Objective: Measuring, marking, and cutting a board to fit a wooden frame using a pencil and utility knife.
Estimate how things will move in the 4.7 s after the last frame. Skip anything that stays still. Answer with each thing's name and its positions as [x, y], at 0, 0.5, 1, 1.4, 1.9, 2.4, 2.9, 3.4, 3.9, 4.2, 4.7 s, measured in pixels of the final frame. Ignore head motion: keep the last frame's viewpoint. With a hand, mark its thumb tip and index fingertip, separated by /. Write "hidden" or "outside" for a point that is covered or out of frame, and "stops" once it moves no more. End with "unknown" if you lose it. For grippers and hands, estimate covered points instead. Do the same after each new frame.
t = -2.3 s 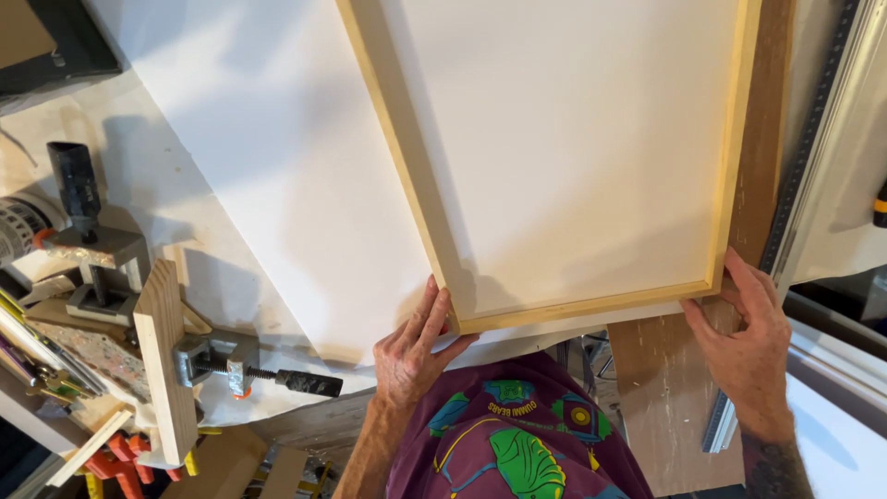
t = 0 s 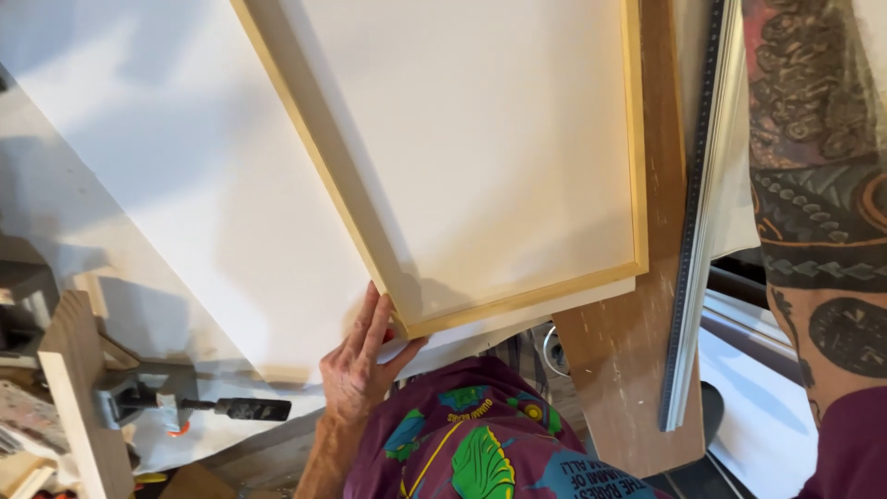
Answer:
light wooden frame: [464, 125] [475, 132] [487, 115] [469, 73] stops
red and blue marking pencil: hidden hidden hidden [383, 296] outside outside outside outside outside stops
left hand: [421, 332]/[386, 300] [419, 334]/[381, 300] [416, 334]/[380, 296] [351, 366]/[331, 234] [293, 124]/[246, 10] [302, 129]/[241, 14] [303, 124]/[246, 14] [305, 123]/[248, 8] stops

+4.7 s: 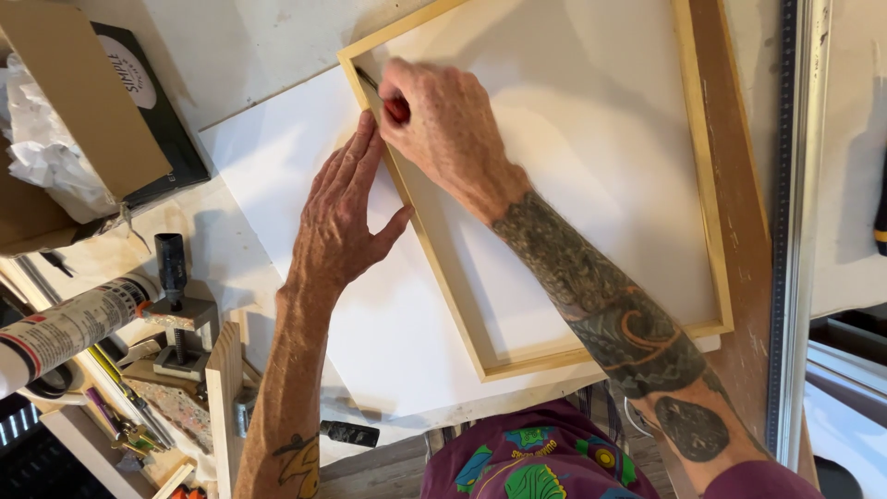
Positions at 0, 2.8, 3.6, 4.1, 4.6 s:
white board: [468, 219] [506, 212] [593, 105] [546, 207] [548, 210]
red and blue marking pencil: [385, 97] hidden outside outside outside
left hand: [409, 205]/[380, 130] outside [464, 395]/[444, 394] [543, 378]/[516, 344] [550, 390]/[550, 372]
right hand: [390, 102]/[393, 105] outside outside/[780, 482] [851, 436]/[839, 420] outside

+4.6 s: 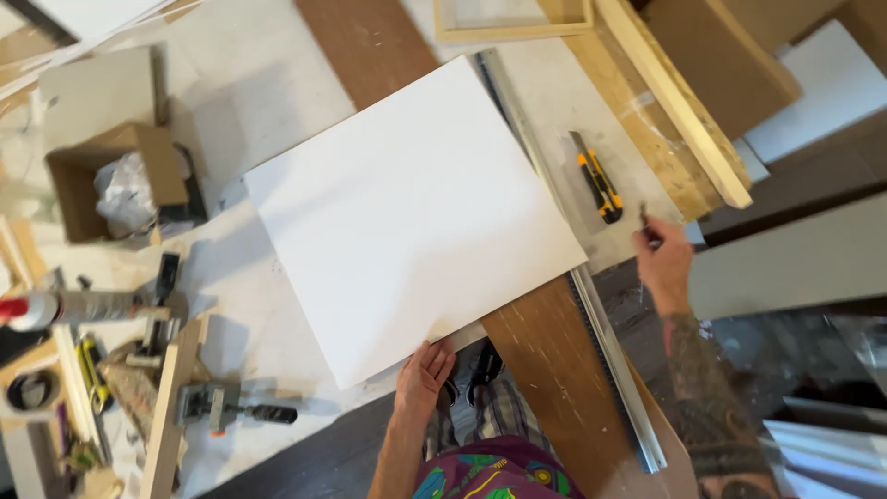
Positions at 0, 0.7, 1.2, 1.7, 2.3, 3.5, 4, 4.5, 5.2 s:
red and blue marking pencil: [647, 229] [648, 190] stops
orange and black utility knife: [599, 182] [599, 182] [599, 182] [441, 273] [171, 429] [238, 428] [227, 440] stops
yellow and black utility knife: [93, 374] [93, 374] [93, 374] [93, 374] [93, 374] outside [79, 458] [329, 378] [639, 333]
left hand: [425, 344]/[431, 341] [340, 366]/[318, 354] [360, 415]/[355, 399] [155, 489]/[164, 479] [113, 371]/[95, 377] outside/[35, 484] [106, 467]/[113, 487] [346, 392]/[347, 411] [346, 316]/[312, 312]
right hand: [640, 233]/[644, 217] [599, 340]/[627, 313] [610, 199]/[633, 184] [528, 247]/[542, 267] [128, 491]/[128, 429] [181, 473]/[169, 465] [182, 463]/[181, 451] [337, 395]/[329, 379] [601, 339]/[630, 343]

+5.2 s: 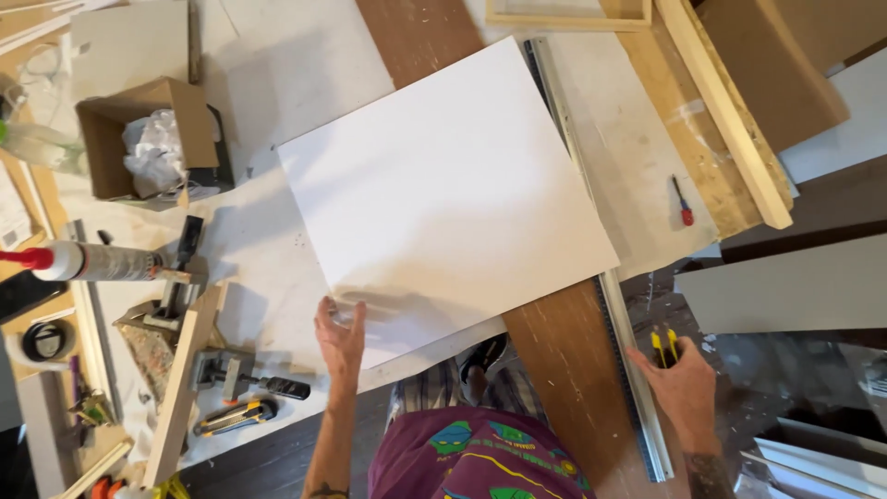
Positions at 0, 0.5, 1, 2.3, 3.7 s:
white board: [443, 201] [441, 201] [443, 194] [450, 169] [454, 173]
yellow and black utility knife: [665, 351] [640, 344] [725, 385] [540, 325] [538, 329]
long aluminium ruler: [601, 261] [603, 253] [654, 260] [461, 180] [456, 186]
left hand: [365, 304]/[331, 297] [354, 286]/[323, 286] [346, 267]/[321, 267] [452, 145]/[420, 98] [349, 172]/[306, 159]
right hand: [624, 352]/[653, 358] [622, 351]/[647, 356] [693, 390]/[723, 395] [523, 333]/[543, 309] [519, 335]/[539, 310]

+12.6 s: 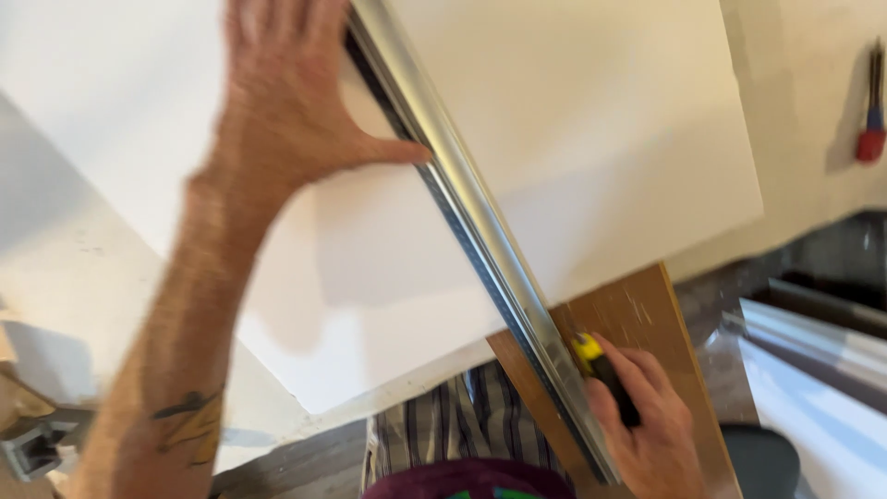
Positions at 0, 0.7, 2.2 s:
yellow and black utility knife: [604, 374] outside outside
long aluminium ruler: [450, 180] [364, 15] [358, 3]
right hand: [594, 382]/[595, 335] outside [436, 8]/outside

